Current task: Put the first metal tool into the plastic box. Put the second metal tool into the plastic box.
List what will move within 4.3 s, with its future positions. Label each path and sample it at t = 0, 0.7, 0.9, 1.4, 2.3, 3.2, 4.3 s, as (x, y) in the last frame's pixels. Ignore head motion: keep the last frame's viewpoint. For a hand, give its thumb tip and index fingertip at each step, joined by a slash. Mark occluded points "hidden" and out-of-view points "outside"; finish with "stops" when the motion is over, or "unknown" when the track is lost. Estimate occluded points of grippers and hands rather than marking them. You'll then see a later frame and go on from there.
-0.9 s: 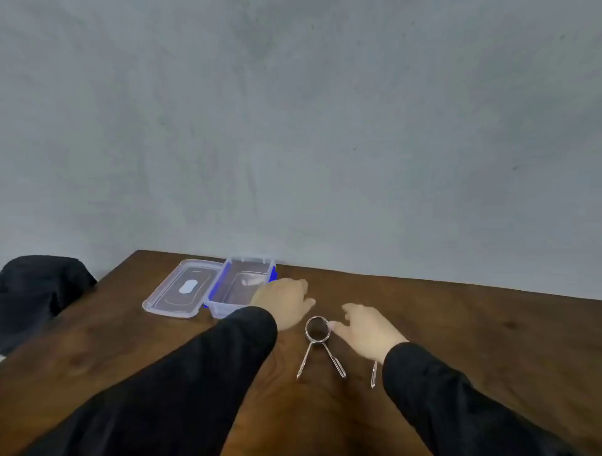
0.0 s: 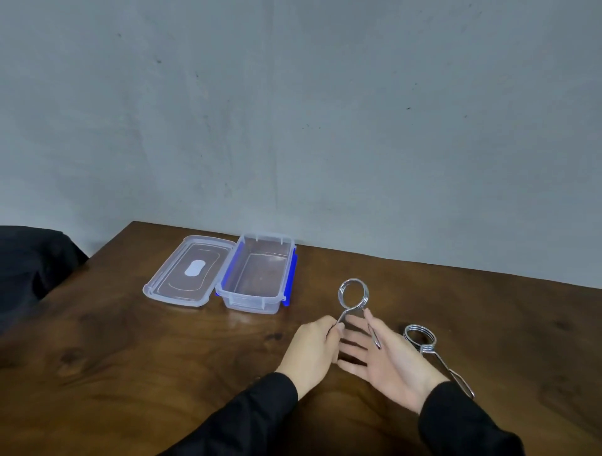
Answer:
metal spring collar clip: (356, 310) (319, 267) (316, 256) (307, 273) (297, 293) (303, 288) (303, 288)
metal spring collar clip: (428, 352) (428, 352) (428, 352) (428, 352) (428, 352) (428, 352) (384, 282)
clear plastic box with blue latches: (259, 274) (259, 274) (266, 275) (302, 292) (309, 295) stops
left hand: (341, 324)/(343, 341) (223, 270)/(221, 265) (235, 282)/(236, 289) (281, 293)/(278, 287) (281, 289)/(276, 276) (286, 289)/(275, 275) (296, 287)/(297, 276)
right hand: (359, 314)/(343, 319) (315, 263)/(311, 278) (312, 251)/(307, 267) (298, 271)/(305, 274) (311, 302)/(309, 290) (359, 273)/(358, 272) (375, 288)/(377, 271)

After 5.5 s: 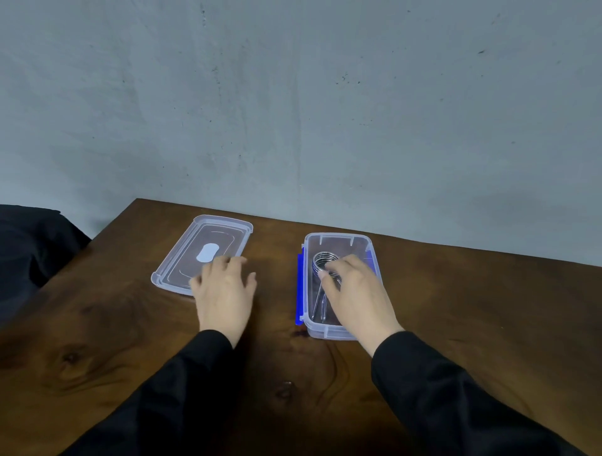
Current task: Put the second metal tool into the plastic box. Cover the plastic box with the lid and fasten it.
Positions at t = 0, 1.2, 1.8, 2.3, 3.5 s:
clear plastic box with blue latches: (340, 286) (340, 286) (340, 286) (340, 286) (351, 277)
clear plastic lid with label: (205, 255) (356, 225) (342, 279) (343, 286) (346, 265)
left hand: (252, 273)/(242, 264) (313, 223)/(311, 213) (311, 280)/(322, 273) (313, 291)/(302, 276) (323, 261)/(320, 248)
right hand: (323, 269)/(326, 262) (394, 240)/(376, 237) (372, 285)/(373, 271) (377, 288)/(380, 279) (373, 269)/(389, 255)

